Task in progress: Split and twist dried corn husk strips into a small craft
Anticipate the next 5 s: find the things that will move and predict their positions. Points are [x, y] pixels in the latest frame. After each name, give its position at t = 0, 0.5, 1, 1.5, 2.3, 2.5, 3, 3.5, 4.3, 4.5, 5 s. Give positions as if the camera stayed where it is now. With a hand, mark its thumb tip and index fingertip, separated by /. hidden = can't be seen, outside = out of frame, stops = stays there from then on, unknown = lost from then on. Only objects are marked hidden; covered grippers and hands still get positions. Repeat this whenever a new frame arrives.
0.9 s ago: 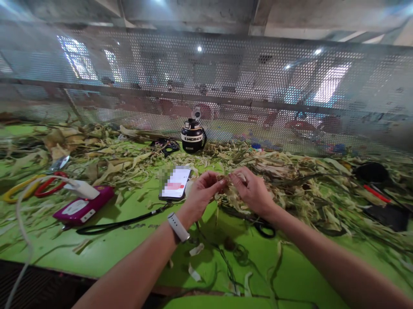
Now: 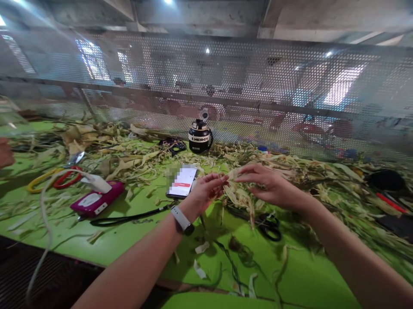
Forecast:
pale corn husk craft: [230, 178] [235, 181] [231, 178] [232, 180] [236, 182] [236, 184] [240, 189] [239, 187] [236, 184] stops
left hand: [228, 179]/[222, 181] [235, 184]/[229, 184] [234, 183]/[229, 183] [233, 183]/[230, 181] [238, 186]/[231, 179] [238, 188]/[233, 183] [244, 194]/[238, 187] [242, 192]/[236, 186] [239, 187]/[228, 183] stops
right hand: [250, 188]/[234, 182] [242, 175]/[239, 184] [237, 183]/[228, 178] [240, 184]/[234, 179] [241, 178]/[242, 183] [242, 180]/[243, 185] [246, 185]/[250, 193] [245, 180]/[247, 187] [240, 179]/[242, 184] [238, 180]/[240, 184] [238, 183]/[240, 187]

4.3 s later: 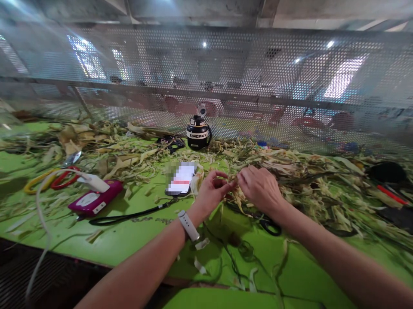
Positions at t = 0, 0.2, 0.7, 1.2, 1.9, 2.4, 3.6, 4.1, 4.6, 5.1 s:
pale corn husk craft: [236, 180] [233, 180] [233, 180] [234, 182] [234, 181] [237, 192] [237, 181] [232, 178] [234, 181] [227, 176]
left hand: [238, 183]/[226, 179] [236, 182]/[225, 178] [238, 185]/[227, 180] [237, 185]/[227, 178] [236, 184]/[231, 181] [242, 196]/[243, 193] [241, 185]/[238, 188] [232, 179]/[229, 181] [233, 178]/[233, 187] [230, 174]/[227, 182]
right hand: [239, 175]/[241, 180] [237, 176]/[240, 180] [237, 179]/[239, 183] [239, 178]/[237, 175] [238, 179]/[240, 176] [233, 182]/[237, 187] [243, 165]/[240, 173] [237, 169]/[239, 167] [238, 170]/[239, 166] [228, 185]/[240, 191]

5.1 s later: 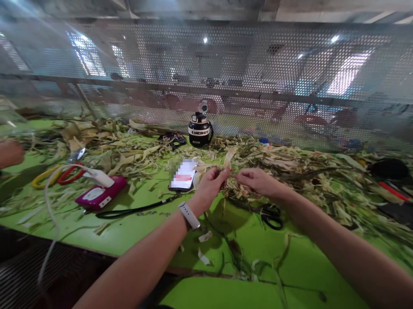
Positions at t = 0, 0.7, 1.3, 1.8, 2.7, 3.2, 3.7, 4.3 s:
pale corn husk craft: [230, 172] [225, 169] [225, 172] [223, 173] [236, 179] [244, 193] [243, 193] [228, 178]
left hand: [232, 170]/[229, 178] [232, 170]/[233, 169] [232, 168]/[231, 172] [229, 166]/[229, 169] [242, 185]/[242, 186] [248, 194]/[249, 200] [245, 193]/[250, 202] [231, 176]/[228, 180]
right hand: [231, 180]/[242, 187] [230, 183]/[234, 189] [225, 192]/[234, 199] [226, 198]/[236, 205] [235, 177]/[237, 179] [254, 161]/[250, 160] [254, 161]/[251, 161] [253, 159]/[254, 162]

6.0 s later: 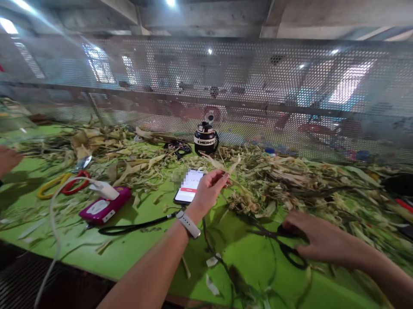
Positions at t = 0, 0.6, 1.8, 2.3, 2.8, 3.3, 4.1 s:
pale corn husk craft: [228, 174] [235, 178] [252, 192] [246, 189] [239, 181] [251, 192] [257, 206]
black scissors: [277, 237] [283, 243] [283, 223] [291, 212] [281, 238] stops
left hand: [231, 177]/[230, 178] [237, 182]/[236, 182] [248, 200]/[250, 201] [248, 194]/[246, 196] [239, 181]/[240, 188] [252, 193]/[248, 207] [267, 215]/[252, 228]
right hand: [300, 245]/[291, 236] [310, 253]/[299, 247] [276, 231]/[283, 230] [282, 215]/[290, 218] [288, 218]/[293, 223] [250, 190]/[256, 208] [252, 194]/[246, 197]

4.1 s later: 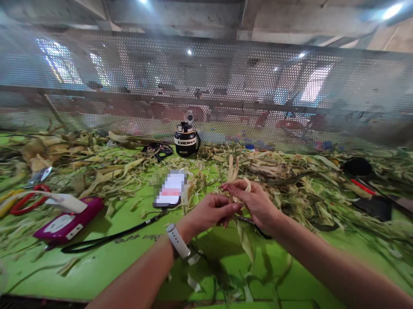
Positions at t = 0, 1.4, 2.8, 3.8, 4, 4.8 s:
pale corn husk craft: [234, 197] [216, 185] [224, 180] [221, 184] [224, 187] [227, 176]
left hand: [243, 205]/[231, 219] [219, 179]/[217, 185] [224, 188]/[228, 188] [218, 193]/[220, 196] [226, 199]/[229, 199] [226, 187]/[221, 182]
right hand: [227, 186]/[224, 190] [227, 188]/[233, 198] [229, 183]/[232, 186] [231, 185]/[232, 185] [231, 182]/[234, 184] [234, 178]/[235, 180]

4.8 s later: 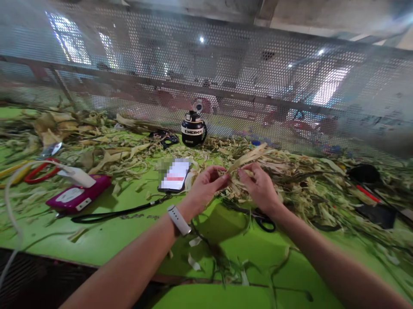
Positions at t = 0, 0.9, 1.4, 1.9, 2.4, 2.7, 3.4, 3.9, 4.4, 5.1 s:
pale corn husk craft: [234, 168] [224, 167] [229, 174] [233, 178] [234, 175] [233, 175] [231, 175] stops
left hand: [233, 177]/[227, 173] [221, 171]/[219, 168] [228, 180]/[227, 176] [234, 184]/[228, 179] [230, 180]/[227, 179] [230, 180]/[226, 177] [233, 181]/[228, 180] [232, 183]/[228, 178] [234, 184]/[228, 177] [235, 184]/[225, 179]
right hand: [240, 171]/[241, 173] [232, 182]/[234, 163] [238, 178]/[236, 180] [236, 179]/[236, 179] [249, 178]/[247, 173] [250, 179]/[245, 171] [241, 176]/[231, 166] [236, 184]/[228, 174] [239, 181]/[230, 175] [236, 182]/[235, 181]

